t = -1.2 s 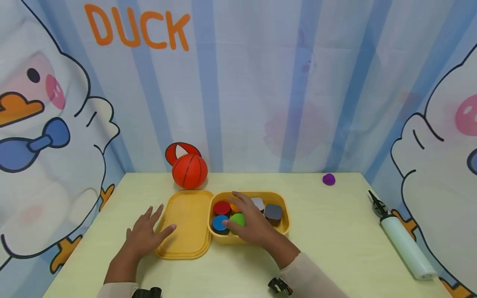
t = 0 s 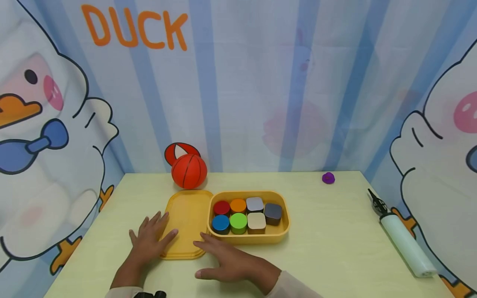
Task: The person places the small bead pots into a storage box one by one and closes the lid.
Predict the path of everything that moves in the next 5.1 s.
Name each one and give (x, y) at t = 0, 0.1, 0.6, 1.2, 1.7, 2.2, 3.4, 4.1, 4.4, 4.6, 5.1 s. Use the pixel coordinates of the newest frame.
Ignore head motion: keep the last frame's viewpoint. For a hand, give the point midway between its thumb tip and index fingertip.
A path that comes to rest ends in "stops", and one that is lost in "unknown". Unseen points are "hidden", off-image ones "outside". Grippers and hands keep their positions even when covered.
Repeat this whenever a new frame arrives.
yellow plastic box lid: (186, 223) (186, 223) (186, 223) (182, 223) (175, 220) (177, 201) (225, 191) (256, 198) (255, 191) (253, 188) (254, 186)
left hand: (178, 216) (179, 216) (179, 217) (174, 214) (165, 211) (167, 197) (205, 186) (219, 180) (221, 181) (219, 180) (219, 178)
right hand: (197, 248) (198, 249) (197, 253) (190, 254) (188, 256) (196, 236) (256, 192) (283, 178) (286, 178) (282, 183) (285, 176)

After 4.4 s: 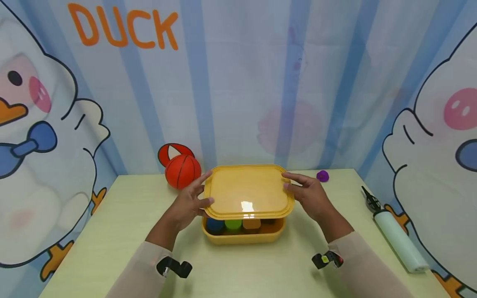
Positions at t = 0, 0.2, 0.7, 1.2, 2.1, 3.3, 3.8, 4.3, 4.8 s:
yellow plastic box lid: (248, 191) (247, 188) (248, 186) (245, 181) (248, 178) (247, 185) (244, 189) (243, 199) (243, 207)
left hand: (215, 182) (213, 180) (213, 178) (212, 175) (218, 181) (222, 190) (220, 195) (219, 203) (220, 211)
right hand: (280, 177) (277, 183) (279, 175) (279, 173) (277, 174) (272, 188) (272, 192) (271, 202) (270, 209)

